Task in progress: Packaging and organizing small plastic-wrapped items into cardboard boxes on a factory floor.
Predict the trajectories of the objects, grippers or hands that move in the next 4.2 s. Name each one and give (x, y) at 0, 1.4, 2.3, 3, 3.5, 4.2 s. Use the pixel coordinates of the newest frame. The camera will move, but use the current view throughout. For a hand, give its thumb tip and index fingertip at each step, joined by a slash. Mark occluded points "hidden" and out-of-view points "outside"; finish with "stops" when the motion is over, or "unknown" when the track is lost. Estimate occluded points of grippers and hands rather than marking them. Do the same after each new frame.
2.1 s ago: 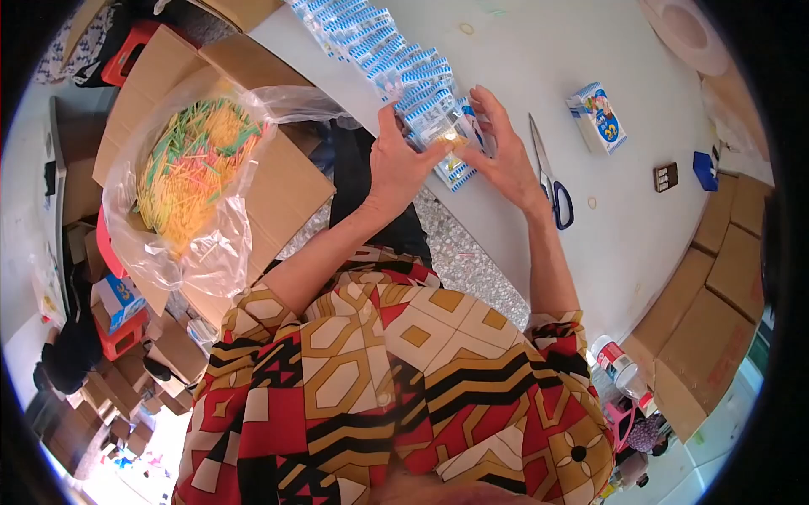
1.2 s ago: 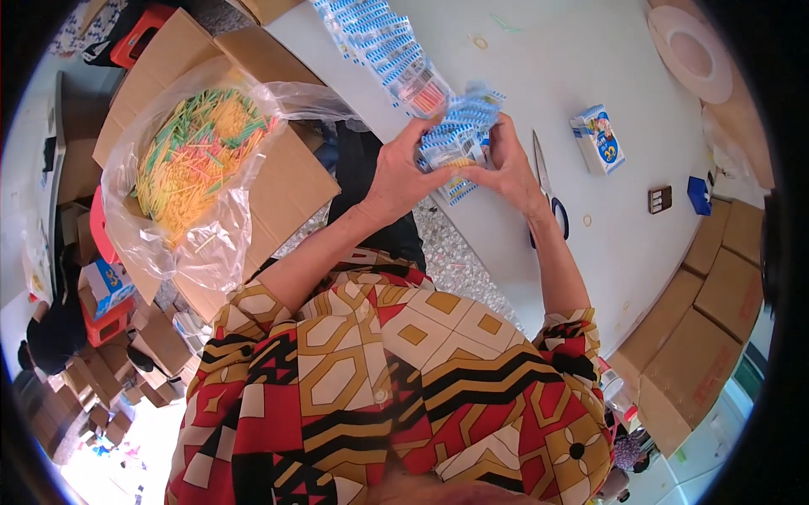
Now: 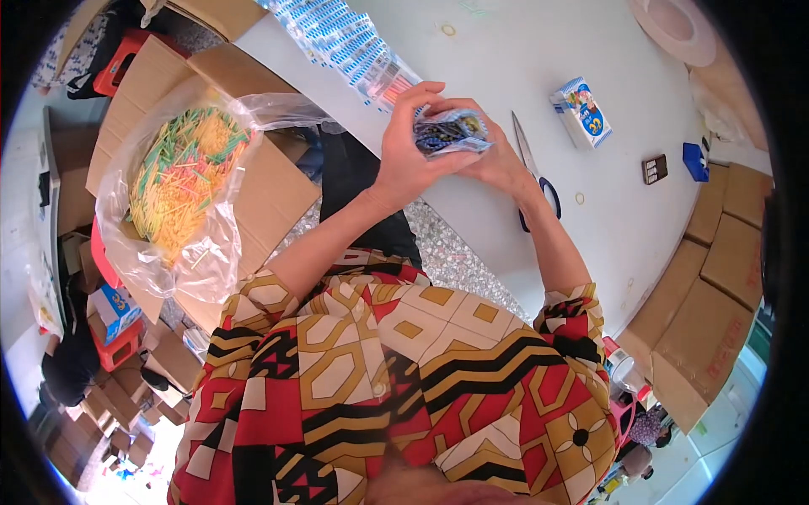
bundle of blue-and-white plastic packets: (451, 133) (456, 140) (430, 101) (409, 88) stops
left hand: (470, 159)/(438, 98) (476, 181)/(443, 97) (367, 89)/(323, 71) (359, 66)/(348, 69) (379, 74)/(382, 61) (438, 134)/(402, 71)
right hand: (443, 164)/(439, 115) (436, 172)/(453, 116) (427, 137)/(424, 65) (401, 123)/(405, 71) (408, 131)/(419, 59) (399, 138)/(420, 62)

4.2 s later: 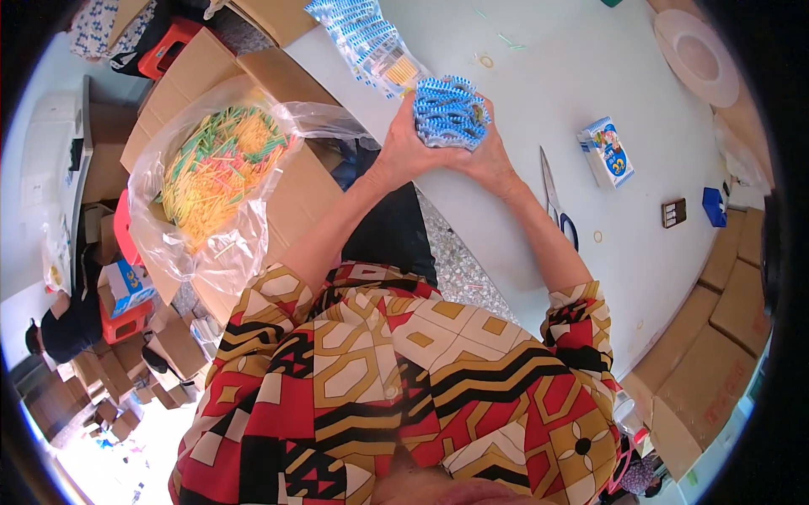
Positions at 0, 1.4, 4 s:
bundle of blue-and-white plastic packets: (450, 112) (299, 187) hidden
left hand: (468, 159)/(440, 96) (324, 217)/(309, 172) unknown
right hand: (431, 159)/(458, 88) (327, 240)/(307, 152) unknown

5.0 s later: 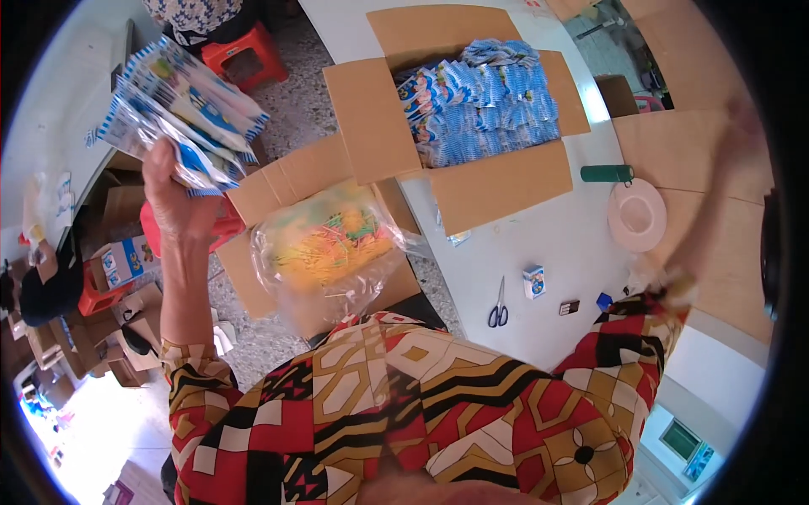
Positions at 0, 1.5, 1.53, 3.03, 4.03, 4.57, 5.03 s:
bundle of blue-and-white plastic packets: (181, 117) (316, 164) (317, 164) (457, 35) (467, 52) (464, 61) (453, 57)
left hand: (152, 142)/(177, 100) (314, 179)/(306, 150) (318, 179)/(310, 150) (462, 59)/(433, 27) (476, 74)/(446, 44) (468, 84)/(450, 50) (447, 78)/(431, 57)
right hand: (724, 113)/(717, 105) (419, 110)/(407, 85) (420, 112)/(408, 88) (470, 50)/(462, 28) (470, 85)/(477, 72) (481, 66)/(468, 39) (468, 61)/(452, 37)

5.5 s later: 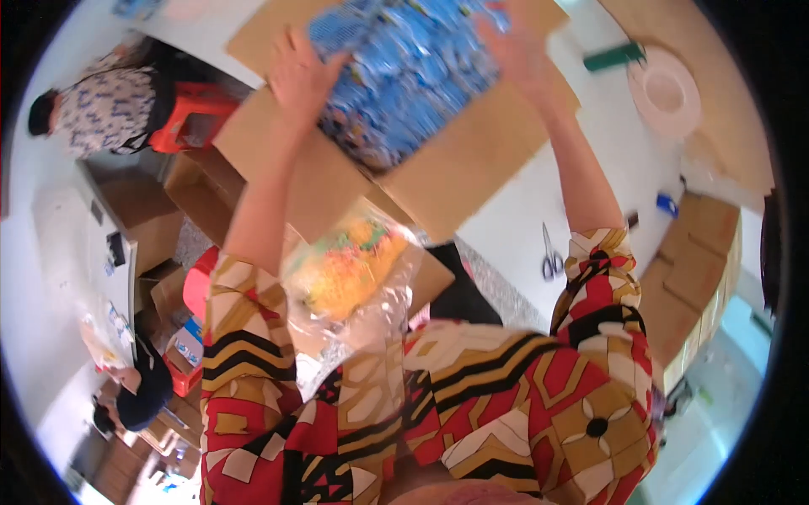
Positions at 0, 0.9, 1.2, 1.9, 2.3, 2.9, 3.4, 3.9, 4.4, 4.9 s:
bundle of blue-and-white plastic packets: hidden (461, 194) (455, 190) (449, 191) hidden hidden hidden (479, 239) (416, 244) (423, 258)
left hand: (353, 51)/(308, 22) (273, 95)/(247, 69) (243, 159)/(231, 137) (340, 246)/(340, 240) (396, 217)/(391, 206) (433, 227)/(429, 211) (452, 215)/(447, 195) (473, 236)/(467, 209) (425, 270)/(416, 238) (432, 287)/(425, 256)
right hand: (489, 32)/outside (451, 196)/(462, 170) (445, 198)/(456, 169) (442, 196)/(449, 166) (440, 198)/(447, 172) (457, 193)/(459, 178) (462, 204)/(461, 192) (464, 247)/(474, 234) (414, 274)/(414, 251) (416, 290)/(421, 253)

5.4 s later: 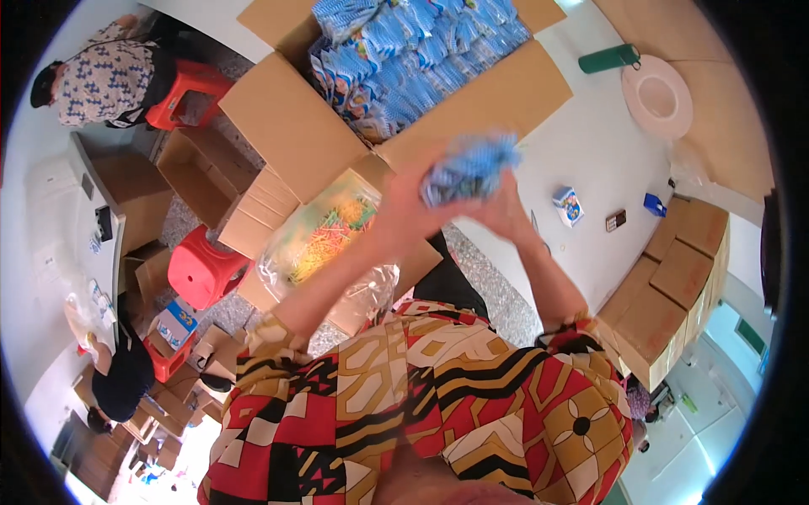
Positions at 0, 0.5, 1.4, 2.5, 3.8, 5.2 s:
bundle of blue-and-white plastic packets: (468, 170) (425, 24) (409, 54) (402, 55) (383, 50) (369, 24)
left hand: (468, 205)/(454, 152) (440, 39)/(430, 11) (425, 78)/(407, 52) (414, 92)/(378, 38) (427, 76)/(356, 32) (395, 37)/(347, 17)
right hand: (442, 204)/(448, 160) (420, 44)/(421, 9) (427, 95)/(414, 55) (410, 83)/(406, 23) (383, 34)/(370, 15) (444, 27)/(434, 11)

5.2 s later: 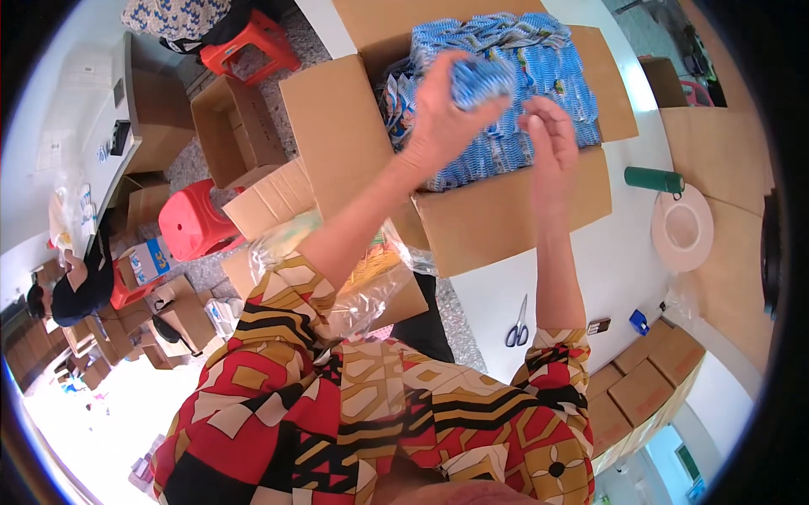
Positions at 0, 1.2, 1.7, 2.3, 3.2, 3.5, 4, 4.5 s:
bundle of blue-and-white plastic packets: (480, 81) (409, 38) (413, 39) (413, 41) (412, 56) (411, 55) (406, 64) hidden
left hand: (498, 105)/(464, 64) (427, 56)/(400, 28) (428, 56)/(405, 30) (425, 57)/(400, 29) (417, 68)/(401, 39) (405, 73)/(400, 43) (378, 65)/(360, 35) (239, 220)/(223, 213)
right hand: (542, 116)/(540, 97) (425, 78)/(432, 68) (411, 89)/(411, 82) (414, 106)/(415, 102) (421, 90)/(428, 77) (421, 89)/(425, 73) (531, 167)/(539, 148) (499, 289)/(521, 279)

